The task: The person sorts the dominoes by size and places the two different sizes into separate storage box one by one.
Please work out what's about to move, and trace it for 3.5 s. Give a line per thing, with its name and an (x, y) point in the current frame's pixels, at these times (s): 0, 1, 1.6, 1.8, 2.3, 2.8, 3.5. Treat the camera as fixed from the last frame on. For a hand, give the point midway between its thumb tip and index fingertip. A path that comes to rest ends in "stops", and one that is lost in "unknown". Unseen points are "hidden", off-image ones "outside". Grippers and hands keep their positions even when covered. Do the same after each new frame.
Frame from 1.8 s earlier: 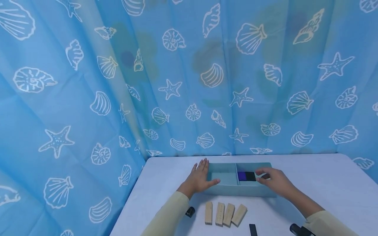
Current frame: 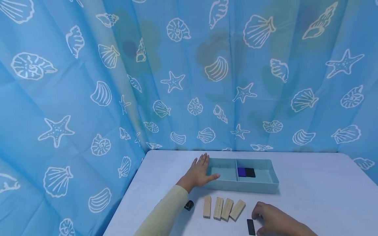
small black domino: (251, 227) (248, 226) (249, 225) (250, 222) (253, 202) (258, 184) (260, 171)
right hand: (253, 223) (248, 224) (248, 222) (249, 218) (253, 199) (258, 179) (262, 167)

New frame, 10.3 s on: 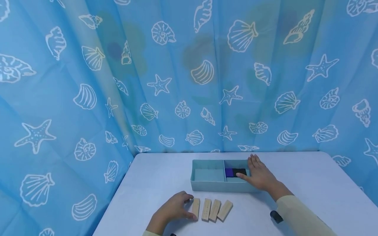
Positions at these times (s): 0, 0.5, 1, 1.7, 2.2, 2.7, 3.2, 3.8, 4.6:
large wooden domino block: (196, 209) (195, 209) (196, 209) (194, 208) (196, 200) (196, 192) (198, 181) (204, 169) (215, 168)
left hand: (198, 204) (200, 205) (201, 203) (199, 203) (199, 194) (199, 186) (201, 175) (206, 164) (216, 164)

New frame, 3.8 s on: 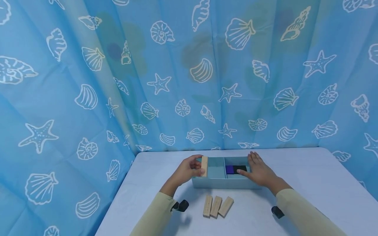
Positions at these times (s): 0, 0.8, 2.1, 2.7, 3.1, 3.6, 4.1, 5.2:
large wooden domino block: (204, 167) (215, 165) (221, 171) stops
left hand: (206, 161) (217, 161) (222, 171) (223, 170) (221, 168) (218, 165) (216, 166) (210, 190)

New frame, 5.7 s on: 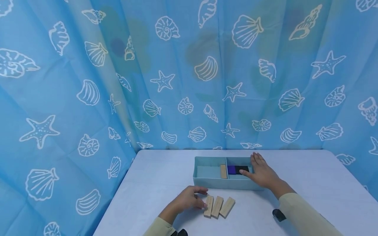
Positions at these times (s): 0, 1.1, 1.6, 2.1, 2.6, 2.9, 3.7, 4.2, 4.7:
large wooden domino block: (209, 206) (209, 206) (209, 205) (208, 199) (207, 186) (207, 181) (208, 169) (211, 165) (216, 165)
left hand: (210, 196) (212, 197) (212, 197) (211, 192) (209, 180) (210, 175) (210, 164) (213, 162) (218, 163)

